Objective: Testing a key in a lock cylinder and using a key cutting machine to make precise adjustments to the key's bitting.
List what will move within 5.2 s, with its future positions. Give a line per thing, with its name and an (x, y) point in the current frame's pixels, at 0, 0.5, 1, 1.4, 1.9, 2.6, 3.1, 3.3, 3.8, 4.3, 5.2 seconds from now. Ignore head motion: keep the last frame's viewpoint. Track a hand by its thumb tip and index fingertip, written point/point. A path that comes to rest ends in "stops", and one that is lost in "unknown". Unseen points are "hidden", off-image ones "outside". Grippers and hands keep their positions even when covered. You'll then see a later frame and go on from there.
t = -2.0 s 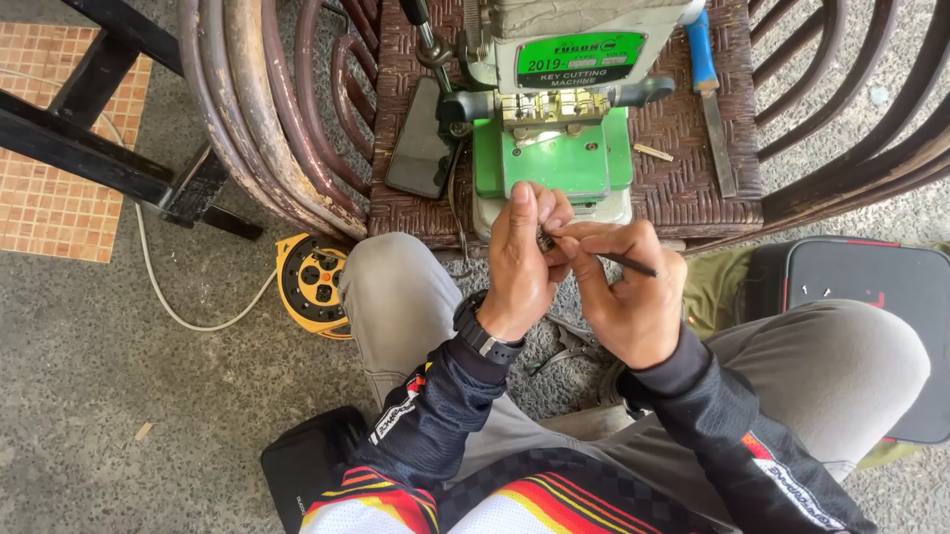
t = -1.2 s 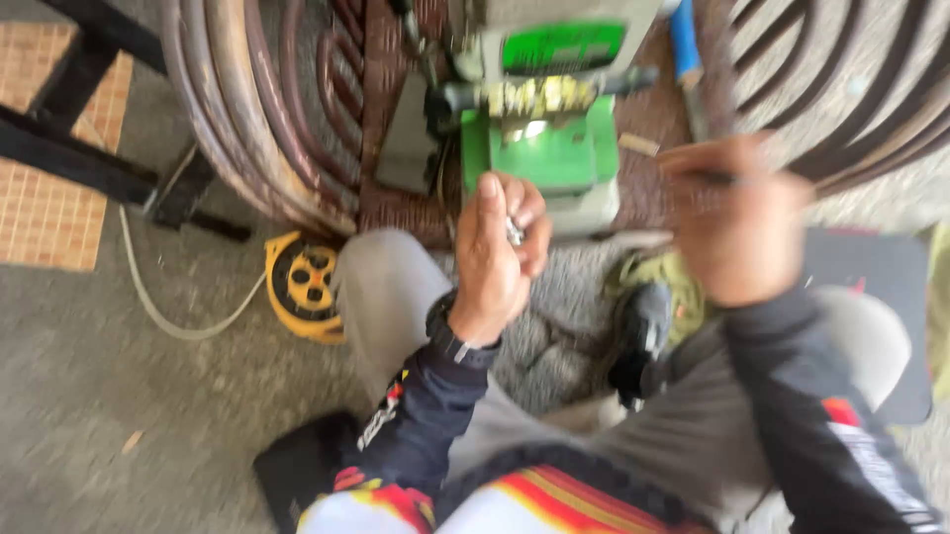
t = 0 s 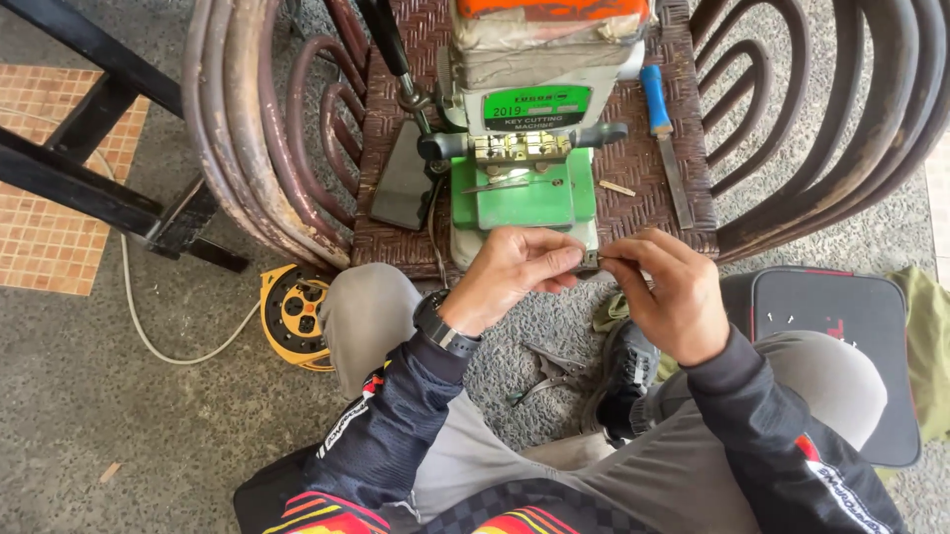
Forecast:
small metal lock cylinder: (586, 260) (544, 250) (560, 253) (557, 248) (553, 240) (704, 280) (752, 299) (705, 283) (771, 278) (771, 288) (754, 319)
silver key blade: (606, 260) (684, 205) (673, 210) (635, 209) (561, 194) stops
left hand: (580, 250)/(585, 244) (538, 257)/(543, 246) (554, 262)/(555, 249) (552, 258)/(554, 244) (548, 249)/(548, 231) (715, 299)/(712, 264) (752, 314)/(755, 290) (704, 302)/(701, 274) (771, 291)/(764, 265) (766, 282)/(774, 285) (757, 300)/(766, 296)
right hand: (605, 254)/(604, 248) (702, 211)/(700, 215) (701, 211)/(694, 223) (652, 215)/(650, 209) (577, 202)/(578, 187) (725, 298)/(727, 265) (881, 311)/(882, 290) (897, 341)/(895, 332) (793, 323)/(799, 318) (795, 322)/(792, 320) (782, 312)/(771, 309)

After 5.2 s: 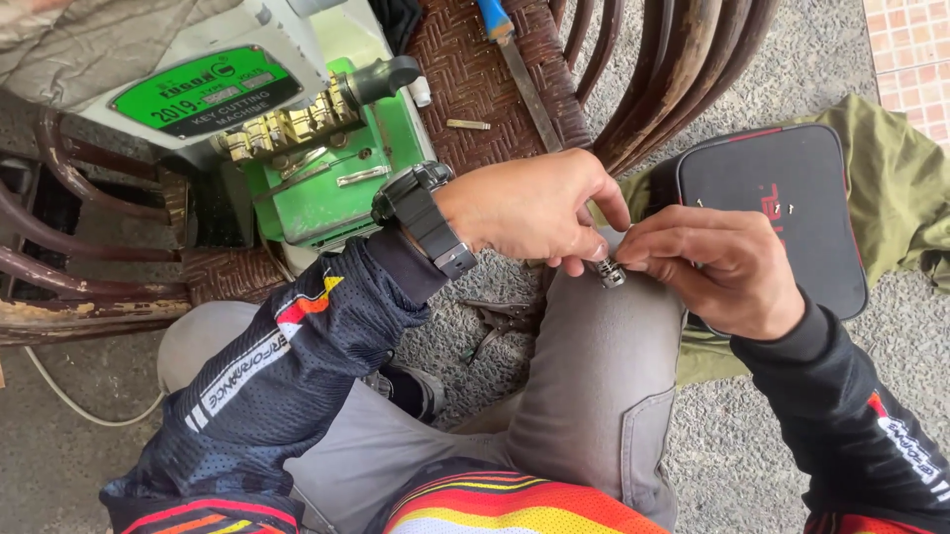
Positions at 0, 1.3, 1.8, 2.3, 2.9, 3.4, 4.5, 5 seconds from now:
small metal lock cylinder: (610, 271) (674, 267) (671, 272) (653, 259) (645, 267) stops
left hand: (603, 252)/(625, 235) (656, 263)/(674, 250) (645, 256)/(660, 236) (649, 248)/(657, 219) (647, 258)/(653, 224) (651, 256)/(654, 221) (645, 258)/(646, 221) (640, 262)/(637, 226)
right hand: (637, 257)/(624, 256) (694, 273)/(688, 274) (680, 287)/(700, 268) (659, 299)/(671, 287) (672, 276)/(673, 279) (666, 272)/(664, 283) (668, 251)/(678, 240) (707, 205)/(708, 197)

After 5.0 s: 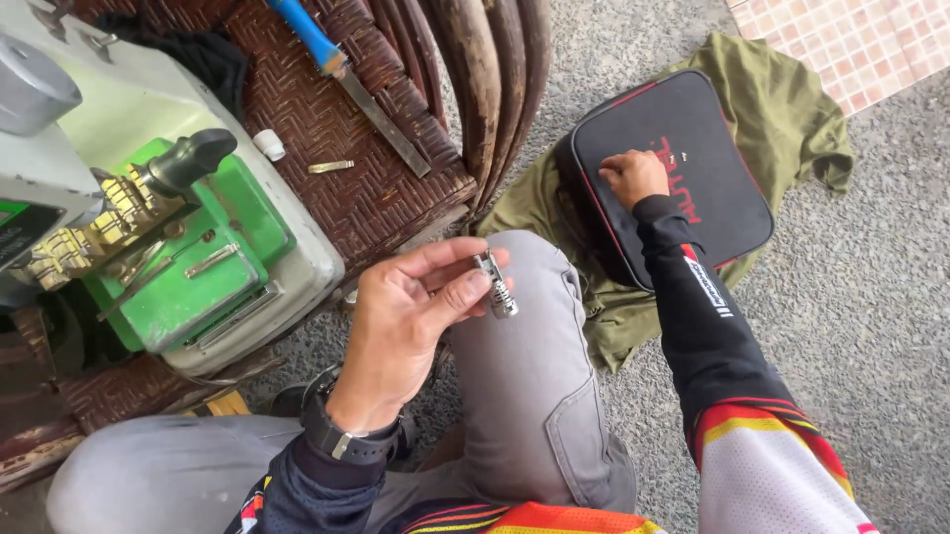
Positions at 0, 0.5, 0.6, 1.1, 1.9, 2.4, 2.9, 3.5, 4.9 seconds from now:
small metal lock cylinder: (496, 285) (493, 276) (500, 278) (503, 282) (504, 281) (505, 282) (507, 277) (493, 283) (249, 359)
left hand: (492, 282)/(488, 242) (490, 272)/(492, 237) (492, 274)/(498, 240) (500, 277)/(503, 240) (500, 275)/(502, 239) (502, 275)/(503, 241) (505, 268)/(500, 232) (485, 279)/(483, 244) (266, 370)/(241, 315)
right hand: (606, 172)/(605, 164) (590, 159)/(594, 150) (583, 174)/(583, 166) (516, 292)/(510, 290) (519, 293)/(508, 286) (516, 288)/(514, 290) (514, 281)/(514, 284) (520, 293)/(523, 256) (276, 384)/(256, 362)

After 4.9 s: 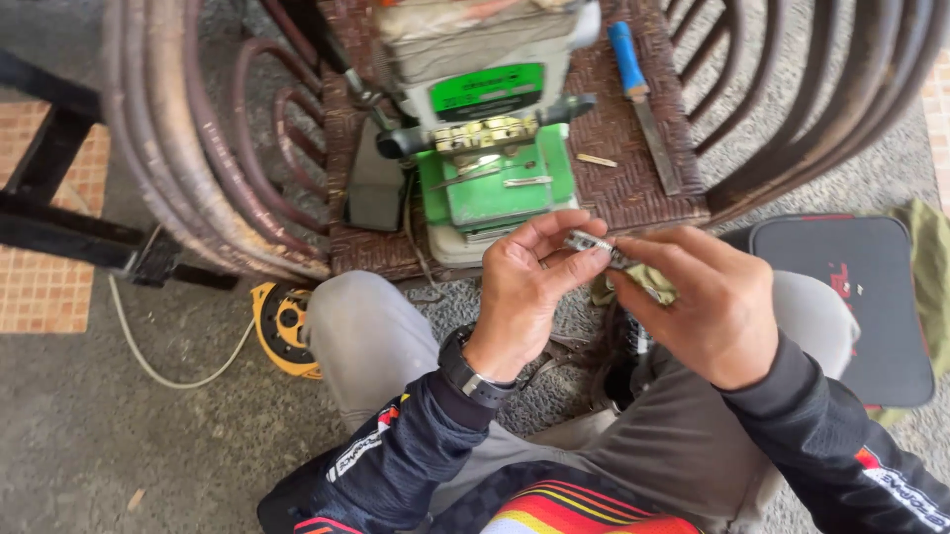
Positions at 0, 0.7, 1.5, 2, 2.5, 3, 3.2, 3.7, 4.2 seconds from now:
small metal lock cylinder: (597, 248) (485, 231) (535, 209) (547, 200) (550, 201) (544, 209) (547, 209) (560, 203) (569, 219)
silver key blade: (527, 181) (528, 178) (552, 206) (586, 196) (586, 196) (577, 201) (579, 202) (587, 197) (591, 215)
left hand: (603, 261)/(591, 219) (478, 235)/(466, 208) (526, 209)/(517, 180) (552, 210)/(548, 159) (551, 217)/(543, 181) (543, 227)/(531, 197) (546, 226)/(537, 199) (555, 214)/(550, 200) (555, 231)/(556, 214)
right hand: (611, 272)/(619, 248) (542, 185)/(543, 171) (555, 199)/(555, 198) (589, 202)/(595, 183) (592, 206)/(599, 191) (580, 213)/(591, 194) (582, 213)/(593, 195) (589, 209)/(599, 190) (610, 211)/(606, 207)

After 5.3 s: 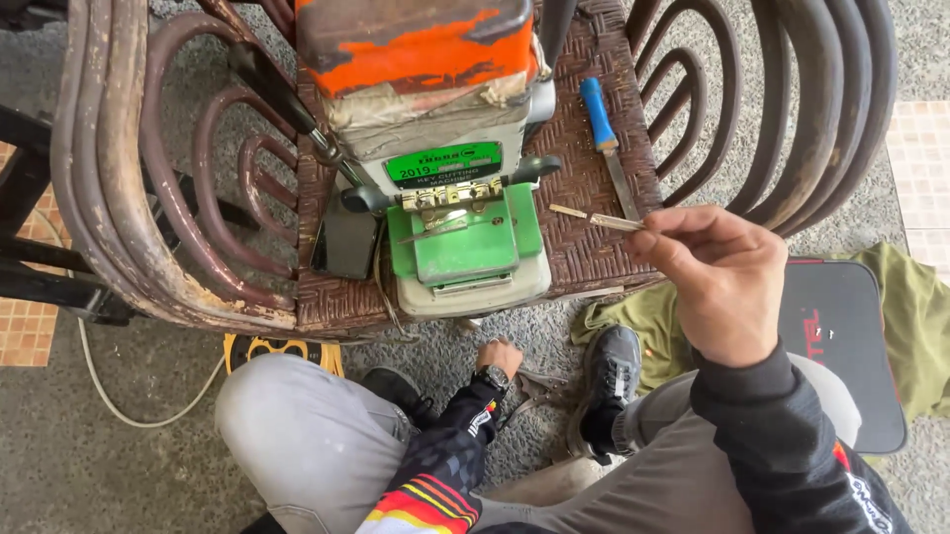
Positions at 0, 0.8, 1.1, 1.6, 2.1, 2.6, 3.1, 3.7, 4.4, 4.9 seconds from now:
silver key blade: (617, 223) (579, 225) (553, 224) (514, 268) (382, 208) (369, 210) (377, 204) (379, 205) (387, 205) (387, 205)
black clamp knob: (365, 199) (365, 199) (365, 199) (365, 199) (371, 193) (376, 208) (354, 204) (382, 200) (318, 195) (318, 195)
left hand: (507, 359)/(507, 359) (515, 354)/(510, 348) (517, 355)/(512, 350) (520, 317)/(520, 320) (342, 184)/(364, 194) (342, 188)/(371, 206) (327, 213)/(339, 188) (364, 188)/(382, 234) (262, 101)/(265, 67) (293, 44)/(314, 75)
right hand: (638, 236)/(650, 225) (604, 234)/(610, 222) (582, 234)/(593, 221) (546, 291)/(546, 297) (418, 217)/(410, 227) (397, 226)/(395, 238) (404, 223)/(399, 232) (410, 226)/(403, 232) (590, 82)/(580, 49) (535, 13)/outside

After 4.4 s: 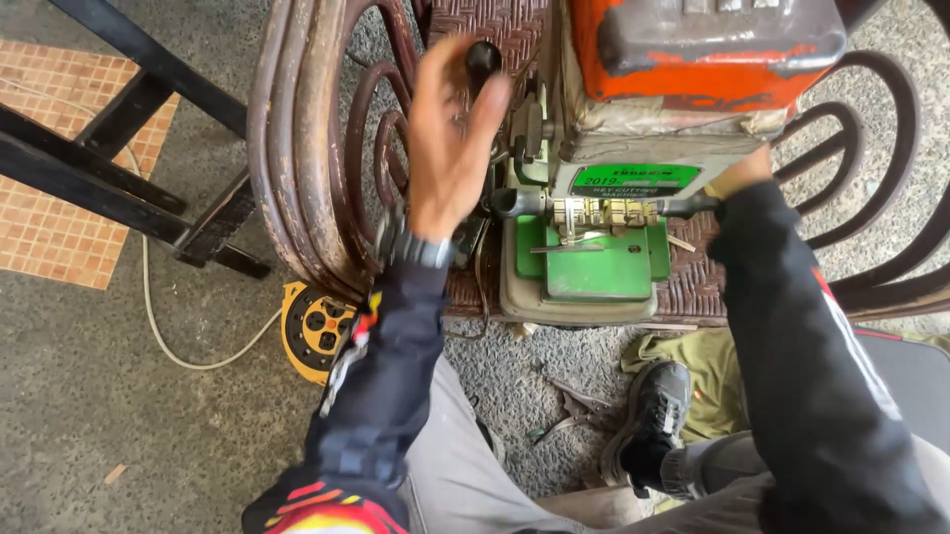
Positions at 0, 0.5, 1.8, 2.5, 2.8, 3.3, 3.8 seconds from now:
metal lever with black grip: (482, 71) (478, 70) hidden hidden hidden (481, 46) (479, 46)
long black machine handle: hidden hidden (807, 129) (806, 138) (806, 140) (848, 171) (849, 173)
left hand: (491, 92)/(472, 56) (508, 38)/(513, 71) (439, 196)/(444, 216) (436, 186)/(439, 210) (490, 92)/(490, 126) (514, 17)/(508, 66) (517, 18)/(536, 33)
right hand: (733, 121)/(732, 86) (717, 45)/(699, 25) (733, 104)/(743, 82) (756, 126)/(784, 92) (749, 128)/(783, 99) (739, 129)/(768, 132) (742, 134)/(768, 132)

